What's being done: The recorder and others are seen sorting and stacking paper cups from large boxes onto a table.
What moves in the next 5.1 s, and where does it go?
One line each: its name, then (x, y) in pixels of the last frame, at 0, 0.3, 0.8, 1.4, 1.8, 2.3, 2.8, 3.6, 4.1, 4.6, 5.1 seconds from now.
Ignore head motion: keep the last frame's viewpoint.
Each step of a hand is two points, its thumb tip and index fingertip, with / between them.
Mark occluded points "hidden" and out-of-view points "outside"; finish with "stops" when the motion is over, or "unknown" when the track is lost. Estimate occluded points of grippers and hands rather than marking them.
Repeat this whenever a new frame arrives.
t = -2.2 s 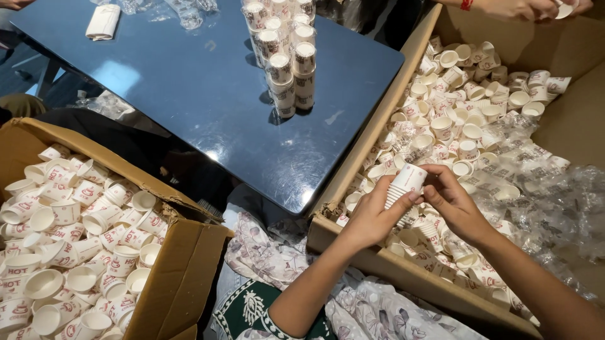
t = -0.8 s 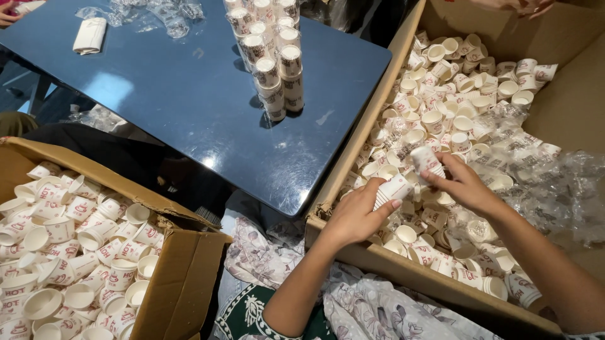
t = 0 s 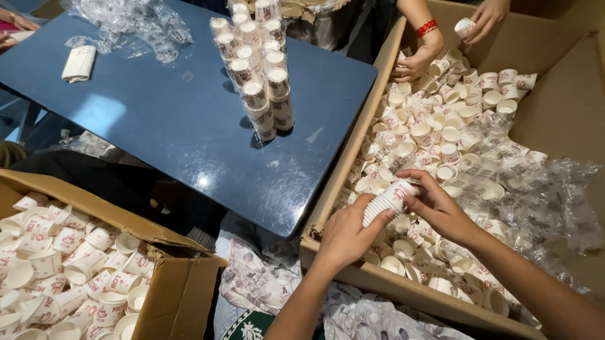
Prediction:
tall stack of nested paper cups: (387, 203) (387, 202) (381, 198) (387, 204) (389, 204) (399, 205) (393, 198) (396, 196) (397, 189) (415, 206) (395, 181)
white paper cup with red print: hidden hidden hidden (406, 229) (410, 177) (410, 194) hidden hidden hidden hidden hidden
left hand: (394, 212)/(376, 201) (391, 211)/(376, 202) (382, 205)/(369, 195) (385, 211)/(375, 201) (389, 211)/(383, 200) (402, 208)/(395, 188) (392, 200)/(385, 182) (392, 200)/(385, 183) (390, 199)/(387, 172) (401, 214)/(406, 187) (388, 193)/(386, 168)
right hand: (407, 200)/(399, 178) (403, 212)/(393, 199) (409, 275)/(405, 260) (401, 230)/(395, 226) (427, 172)/(414, 160) (419, 193)/(410, 169) (438, 209)/(436, 209) (422, 190)/(420, 179) (399, 199)/(393, 182) (425, 177)/(432, 173) (435, 183)/(442, 173)

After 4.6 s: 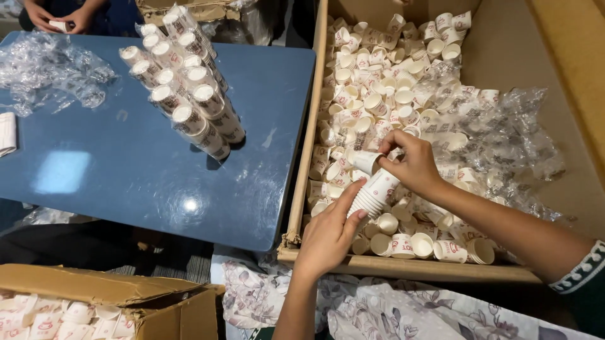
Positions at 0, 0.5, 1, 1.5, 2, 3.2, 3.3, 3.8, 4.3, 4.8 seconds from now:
tall stack of nested paper cups: (372, 195) (348, 175) (349, 182) (353, 186) (357, 188) (350, 181) (355, 185) (354, 181) (365, 186) (354, 171)
white paper cup with red print: hidden hidden hidden hidden hidden hidden hidden (398, 142) (391, 152) (366, 144)
left hand: (361, 209)/(360, 179) (343, 191)/(336, 164) (342, 193)/(333, 162) (345, 198)/(338, 166) (348, 199)/(344, 166) (343, 196)/(335, 173) (345, 197)/(337, 174) (346, 199)/(339, 176) (353, 205)/(345, 180) (349, 198)/(339, 172)
right hand: (381, 159)/(386, 153) (388, 165)/(392, 154) (372, 182)/(362, 162) (385, 193)/(376, 183) (385, 168)/(372, 140) (372, 182)/(374, 177) (383, 165)/(382, 158) (393, 150)/(392, 135) (393, 152)/(379, 148) (387, 146)/(371, 127)

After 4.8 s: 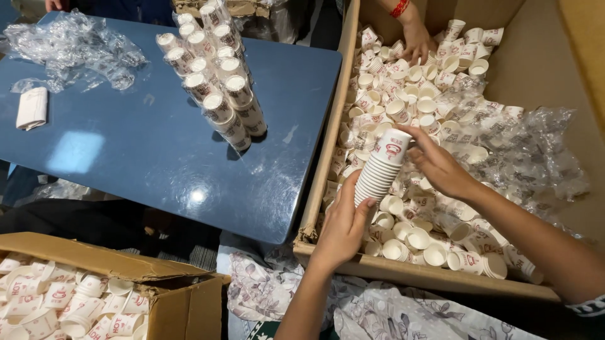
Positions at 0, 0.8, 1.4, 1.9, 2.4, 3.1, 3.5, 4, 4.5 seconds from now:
tall stack of nested paper cups: (380, 170) (244, 174) (251, 178) stops
clear printed plastic sleeve: hidden hidden hidden hidden (384, 139) (367, 146) (313, 205) (301, 225) (261, 168)
crumpled clear plastic sleeve: hidden (405, 147) (393, 140) (392, 150) hidden hidden hidden hidden hidden
left hand: (372, 196)/(363, 170) (257, 187)/(232, 173) (255, 201)/(228, 195) (356, 202)/(356, 190) (352, 211)/(358, 191) (346, 195)/(351, 173) (305, 201)/(306, 177) (230, 189)/(244, 191) (211, 174)/(225, 175)
right hand: (414, 149)/(398, 130) (411, 168)/(406, 155) (406, 155)/(408, 143) (411, 156)/(411, 150) (427, 120)/(426, 100) (359, 128)/(352, 129) (335, 193)/(330, 189) (263, 160)/(262, 162) (247, 148)/(246, 144)

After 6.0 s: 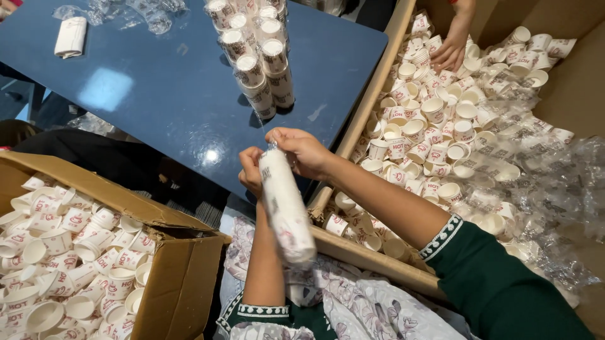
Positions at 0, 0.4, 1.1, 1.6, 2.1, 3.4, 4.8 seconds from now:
tall stack of nested paper cups: (285, 206) (307, 218) (309, 203) (312, 201) (466, 204) (453, 191) (478, 205)
clear printed plastic sleeve: (285, 201) (304, 214) (307, 198) (312, 196) (470, 198) (456, 184) (480, 199)
left hand: (271, 148)/(259, 153) (257, 156)/(250, 156) (221, 140)/(217, 144) (285, 155)/(285, 148) (479, 125)/(472, 130) (445, 98)/(447, 131) (478, 127)/(466, 144)
right hand: (276, 128)/(270, 138) (267, 154)/(268, 168) (291, 123)/(283, 135) (312, 118)/(301, 128) (508, 109)/(485, 113) (550, 104)/(532, 110) (487, 130)/(477, 121)

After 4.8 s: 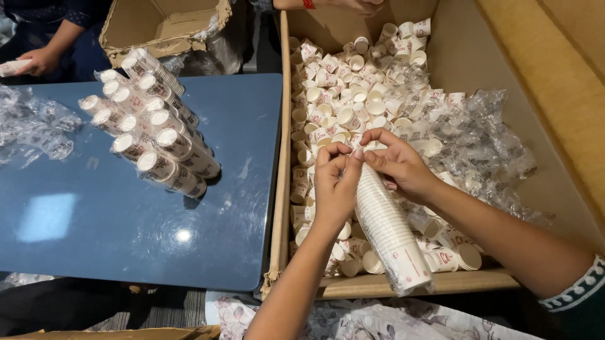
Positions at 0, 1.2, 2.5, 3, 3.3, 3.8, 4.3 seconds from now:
tall stack of nested paper cups: (389, 227) (263, 135) (152, 172) stops
clear printed plastic sleeve: (388, 222) (263, 135) (152, 172) stops
left hand: (360, 155)/(360, 170) (311, 147)/(285, 133) (281, 193)/(261, 168) (316, 220)/(296, 191) (308, 214)/(301, 212) (300, 214)/(302, 215) (302, 212)/(302, 212)
right hand: (369, 153)/(361, 146) (383, 143)/(379, 123) (339, 213)/(310, 190) (316, 195)/(311, 197) (310, 164)/(302, 163) (309, 145)/(328, 143) (328, 181)/(334, 186)

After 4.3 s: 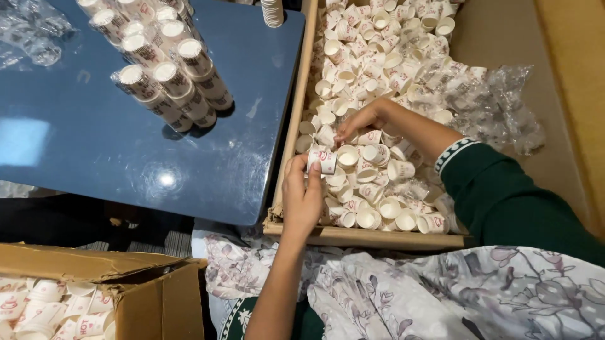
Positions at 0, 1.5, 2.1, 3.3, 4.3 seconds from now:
short stack of paper cups: (321, 161) (339, 161) (341, 165) (349, 170) (361, 181)
few nested white paper cups: hidden (373, 149) (384, 131) hidden (393, 149)
left hand: (316, 163)/(315, 164) (337, 165)/(317, 149) (332, 168)/(332, 154) (345, 178)/(341, 160) (343, 180)/(342, 168)
right hand: (336, 140)/(341, 147) (375, 159)/(379, 130) (384, 146)/(395, 123) (376, 192)/(374, 178) (380, 175)/(367, 165)

